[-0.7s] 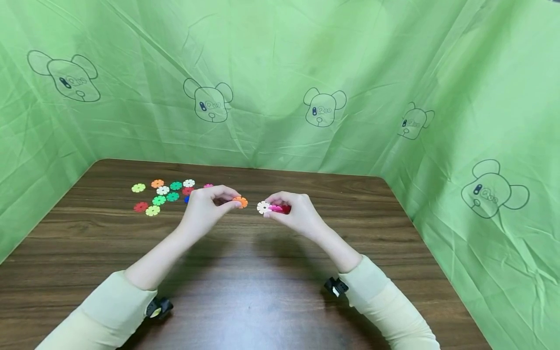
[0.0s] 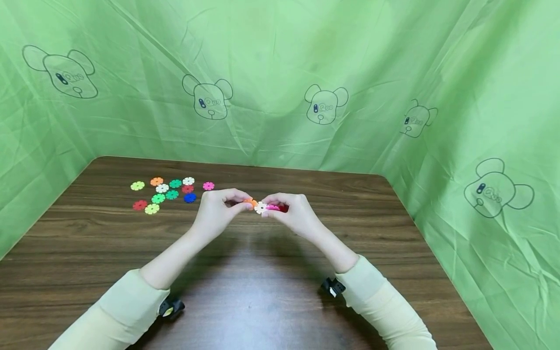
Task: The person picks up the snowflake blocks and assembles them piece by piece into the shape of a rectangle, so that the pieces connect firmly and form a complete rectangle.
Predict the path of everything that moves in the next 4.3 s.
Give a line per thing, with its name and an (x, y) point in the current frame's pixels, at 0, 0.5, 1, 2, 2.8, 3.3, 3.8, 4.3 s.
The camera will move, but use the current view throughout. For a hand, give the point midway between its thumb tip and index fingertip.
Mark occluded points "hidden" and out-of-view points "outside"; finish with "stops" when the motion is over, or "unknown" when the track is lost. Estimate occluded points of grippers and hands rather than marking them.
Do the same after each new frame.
chain of joined snowflake blocks: (273, 208) (273, 207) (278, 215) (290, 214) (290, 215) (288, 213) (284, 215) (279, 217)
orange snowflake block: (252, 203) (254, 203) (255, 194) (285, 183) (288, 185) (289, 184) (289, 186) (281, 187)
yellow snowflake block: (152, 208) (152, 208) (152, 208) (152, 208) (151, 210) (148, 209) (157, 203) (192, 186)
left hand: (250, 203) (251, 203) (245, 189) (156, 211) (150, 211) (147, 213) (153, 205) (191, 182)
right hand: (260, 210) (260, 210) (262, 202) (285, 195) (287, 195) (287, 194) (285, 195) (279, 196)

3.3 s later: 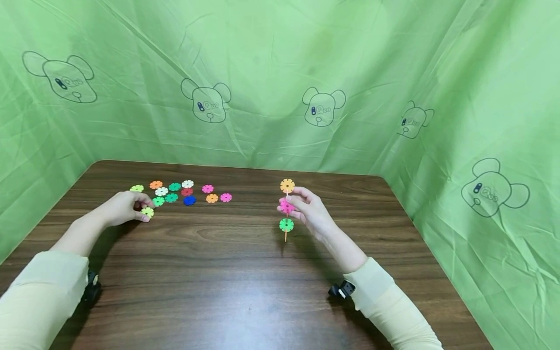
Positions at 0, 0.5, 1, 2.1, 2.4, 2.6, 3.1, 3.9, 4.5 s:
chain of joined snowflake blocks: (287, 215) (283, 216) (278, 219) (281, 223) (280, 222) (280, 223) (279, 212) (277, 228) (287, 225)
orange snowflake block: (288, 186) (288, 187) (280, 188) (262, 200) (260, 201) (258, 201) (259, 205) (258, 207) (278, 200)
yellow snowflake block: (147, 212) (156, 205) (191, 187) (247, 187) (250, 193) (251, 195) (253, 199) (252, 199) (276, 190)
left hand: (146, 216) (153, 208) (190, 184) (244, 185) (247, 190) (248, 193) (249, 198) (248, 194) (189, 185)
right hand: (285, 195) (284, 197) (277, 198) (264, 204) (261, 205) (260, 207) (256, 208) (256, 211) (276, 202)

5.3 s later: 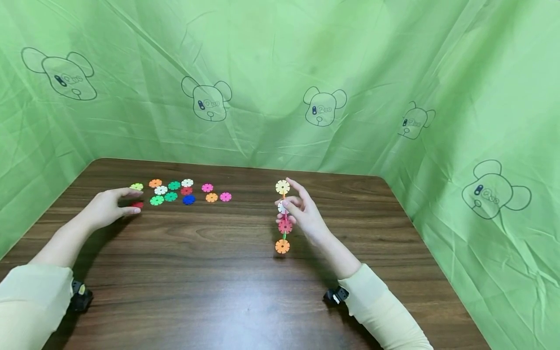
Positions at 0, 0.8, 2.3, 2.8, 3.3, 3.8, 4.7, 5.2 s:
chain of joined snowflake blocks: (284, 224) (281, 221) (278, 224) (276, 225) (273, 227) (271, 229) (265, 234) (269, 236)
orange snowflake block: (283, 197) (282, 196) (279, 200) (277, 200) (273, 199) (272, 201) (269, 206) (271, 208)
yellow snowflake block: (283, 187) (282, 186) (279, 190) (278, 191) (272, 190) (272, 191) (269, 196) (270, 197)
red snowflake block: (137, 205) (135, 209) (208, 182) (240, 184) (255, 187) (260, 192) (258, 196) (261, 198)
left hand: (138, 202) (135, 210) (205, 179) (236, 183) (252, 186) (257, 190) (257, 195) (259, 198)
right hand: (284, 190) (282, 191) (278, 195) (277, 196) (273, 194) (271, 194) (270, 194) (272, 198)

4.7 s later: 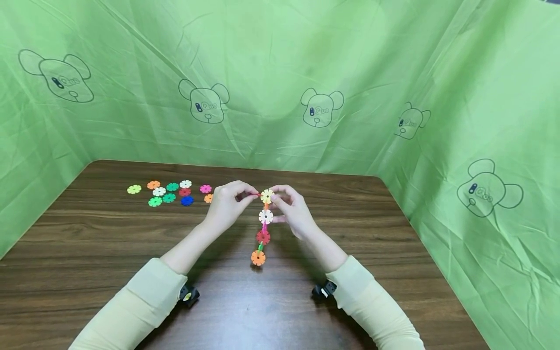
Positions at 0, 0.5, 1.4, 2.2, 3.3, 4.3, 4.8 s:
pink snowflake block: (225, 198) (225, 198) (225, 198) (225, 198) (227, 196) (249, 198) (252, 202)
left hand: (255, 195) (257, 198) (249, 195) (221, 196) (228, 199) (248, 194) (250, 197)
right hand: (268, 194) (270, 199) (270, 201) (271, 201) (268, 201) (266, 203) (262, 204)

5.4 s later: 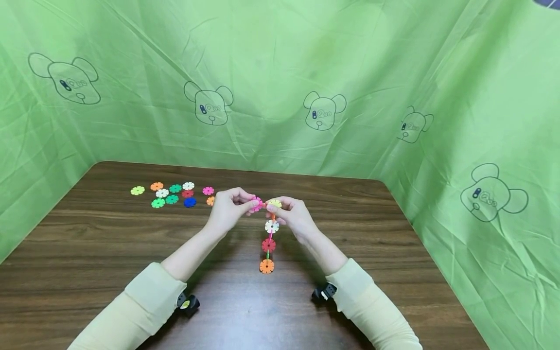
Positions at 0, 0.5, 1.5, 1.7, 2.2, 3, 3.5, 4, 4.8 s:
red snowflake block: (265, 205) (268, 203) (274, 201) (274, 201) (277, 202) (276, 202) (274, 203) stops
pink snowflake block: (256, 204) (258, 202) (265, 199) (265, 199) (268, 200) (267, 200) (264, 201) stops
orange snowflake block: (211, 201) (211, 201) (211, 201) (213, 201) (211, 202) (217, 195) (234, 196) (247, 198) (249, 200)
left hand: (255, 201) (241, 193) (211, 199) (210, 201) (209, 203) (216, 194) (233, 197) (245, 199) (247, 200)
right hand: (264, 206) (268, 204) (272, 201) (272, 200) (275, 201) (275, 202) (271, 201) (268, 201) (266, 201)

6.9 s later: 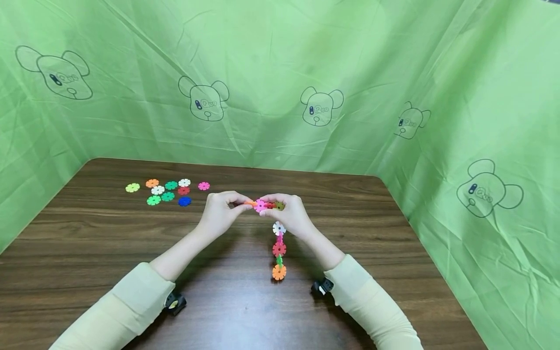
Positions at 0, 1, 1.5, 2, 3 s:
red snowflake block: (270, 206) (277, 205) stops
pink snowflake block: (261, 206) (268, 202) stops
orange snowflake block: (252, 203) (259, 198) stops
blue snowflake block: (184, 201) (184, 201) (184, 201) (184, 202) (199, 198)
left hand: (250, 205) (214, 190) (187, 195) (183, 201) (197, 196)
right hand: (257, 207) (265, 203) stops

